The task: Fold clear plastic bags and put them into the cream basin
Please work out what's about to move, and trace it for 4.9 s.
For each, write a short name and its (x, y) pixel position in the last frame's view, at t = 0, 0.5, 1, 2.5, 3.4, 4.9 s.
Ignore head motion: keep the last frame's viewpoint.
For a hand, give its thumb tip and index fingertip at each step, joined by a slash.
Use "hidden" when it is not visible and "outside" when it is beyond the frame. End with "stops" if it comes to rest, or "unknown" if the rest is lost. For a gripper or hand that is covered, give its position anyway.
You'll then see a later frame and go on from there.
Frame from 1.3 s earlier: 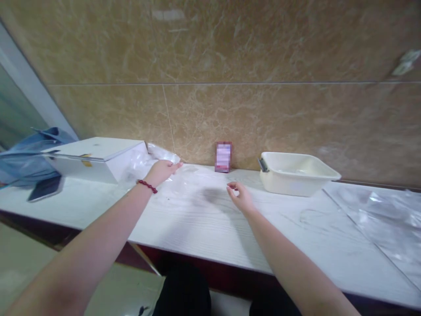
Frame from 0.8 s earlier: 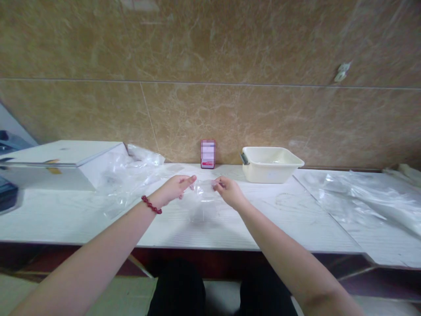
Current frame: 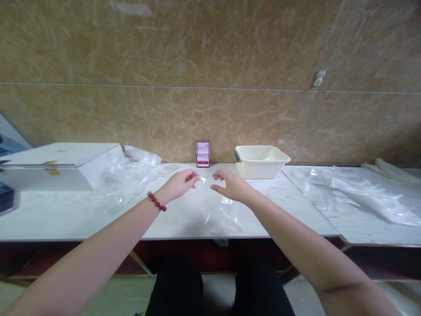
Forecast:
clear plastic bag: (216, 207) (216, 207) (213, 201) (211, 174) (207, 185) (201, 189)
left hand: (201, 178)/(199, 182) (202, 194)/(199, 188) (197, 187)/(193, 186) (198, 149)/(198, 149) (196, 201)/(199, 200) (185, 185)/(183, 177)
right hand: (212, 186)/(211, 179) (214, 181)/(215, 182) (219, 171)/(221, 173) (215, 148)/(216, 151) (220, 197)/(216, 197) (209, 179)/(211, 172)

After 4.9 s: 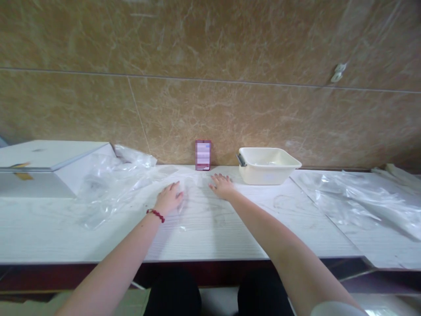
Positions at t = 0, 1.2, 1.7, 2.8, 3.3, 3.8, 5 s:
left hand: (183, 193)/(180, 183) (174, 192)/(175, 193) (181, 195)/(180, 188) (184, 202)/(186, 194) (180, 199)/(181, 196) (183, 203)/(184, 200) (183, 205)/(188, 194)
right hand: (209, 185)/(211, 176) (190, 203)/(187, 206) (190, 204)/(184, 202) (194, 194)/(190, 194) (201, 196)/(196, 198) (202, 197)/(196, 199) (205, 194)/(198, 198)

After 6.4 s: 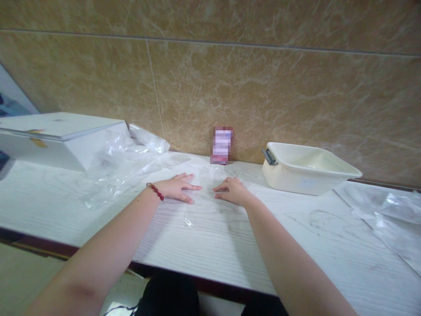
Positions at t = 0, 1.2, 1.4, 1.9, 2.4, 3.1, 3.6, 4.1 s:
clear plastic bag: (210, 197) (218, 197) (219, 198) (218, 197) (220, 198) (225, 197) stops
left hand: (190, 203)/(198, 188) (199, 187)/(202, 180) (199, 186)/(202, 179) (200, 187)/(203, 180) (206, 188)/(210, 181) (235, 199)/(237, 192) (228, 181)/(228, 174) (224, 183)/(228, 179)
right hand: (215, 196)/(214, 190) (247, 177)/(252, 174) (248, 179)/(251, 180) (248, 179)/(252, 178) (250, 176)/(248, 176) (244, 185)/(243, 172) (234, 188)/(233, 175) (240, 189)/(237, 185)

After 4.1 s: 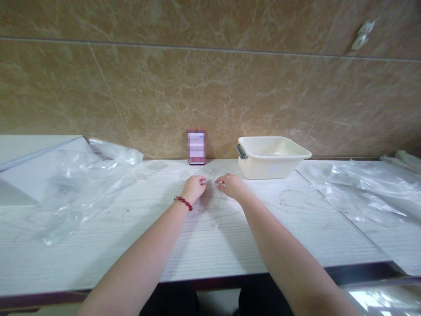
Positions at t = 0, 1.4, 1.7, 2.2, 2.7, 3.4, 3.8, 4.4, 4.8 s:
clear plastic bag: (205, 197) (206, 197) (206, 197) (207, 198) (207, 196) (206, 194) (205, 194) (199, 200) (203, 212)
left hand: (203, 184)/(206, 179) (205, 185)/(209, 180) (205, 184)/(207, 179) (213, 191)/(214, 182) (225, 202)/(219, 188) (225, 204)/(220, 189) (218, 196)/(212, 183) (178, 213)/(180, 200) (192, 263)/(196, 231)
right hand: (218, 186)/(216, 183) (218, 188)/(215, 183) (219, 191)/(216, 184) (219, 191)/(216, 183) (223, 182)/(218, 176) (214, 182)/(211, 174) (217, 181)/(214, 174) (219, 225)/(213, 226) (229, 234)/(221, 231)

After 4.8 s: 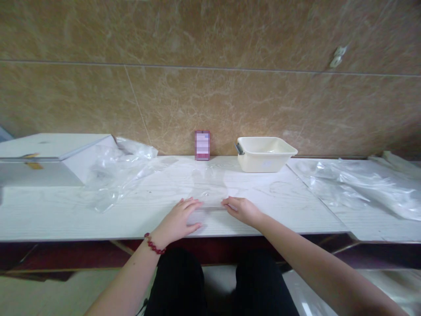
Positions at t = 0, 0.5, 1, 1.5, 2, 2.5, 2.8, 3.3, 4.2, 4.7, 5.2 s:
clear plastic bag: (208, 191) (211, 198) (213, 198) (213, 196) (211, 193) (209, 184) (209, 182) (210, 181) (210, 182) (211, 181) (213, 178)
left hand: (200, 222)/(203, 204) (206, 231)/(214, 222) (201, 220)/(209, 218) (202, 220)/(208, 216) (197, 197)/(200, 198) (198, 181)/(197, 182) (200, 177)/(198, 179) (199, 176)/(197, 167) (193, 174)/(191, 169) (200, 174)/(199, 171) (205, 175)/(208, 171)
right hand: (227, 207)/(221, 206) (234, 221)/(220, 218) (236, 224)/(223, 210) (232, 214)/(222, 210) (225, 199)/(222, 202) (222, 182)/(224, 184) (222, 179)/(224, 182) (223, 178)/(225, 180) (226, 178)/(227, 173) (224, 178)/(224, 172) (224, 176)/(224, 171)

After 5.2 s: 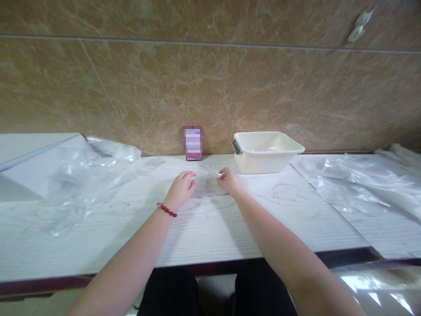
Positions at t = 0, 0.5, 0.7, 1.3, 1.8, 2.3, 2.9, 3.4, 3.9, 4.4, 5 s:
clear plastic bag: (206, 183) (208, 183) (209, 184) (203, 185) (205, 184) (208, 185) (208, 186) (211, 184) (210, 183) (201, 186) (197, 185)
left hand: (196, 182)/(199, 175) (208, 193)/(209, 184) (198, 182)/(198, 174) unknown
right hand: (218, 180)/(219, 174) (219, 177)/(221, 173) (223, 175)/(225, 176) (220, 179)/(221, 176) (222, 182)/(220, 177) (219, 188)/(221, 184) (215, 189)/(216, 185) (226, 172)/(226, 174) (227, 166)/(223, 168) (208, 184)/(205, 178) (205, 187)/(208, 177)

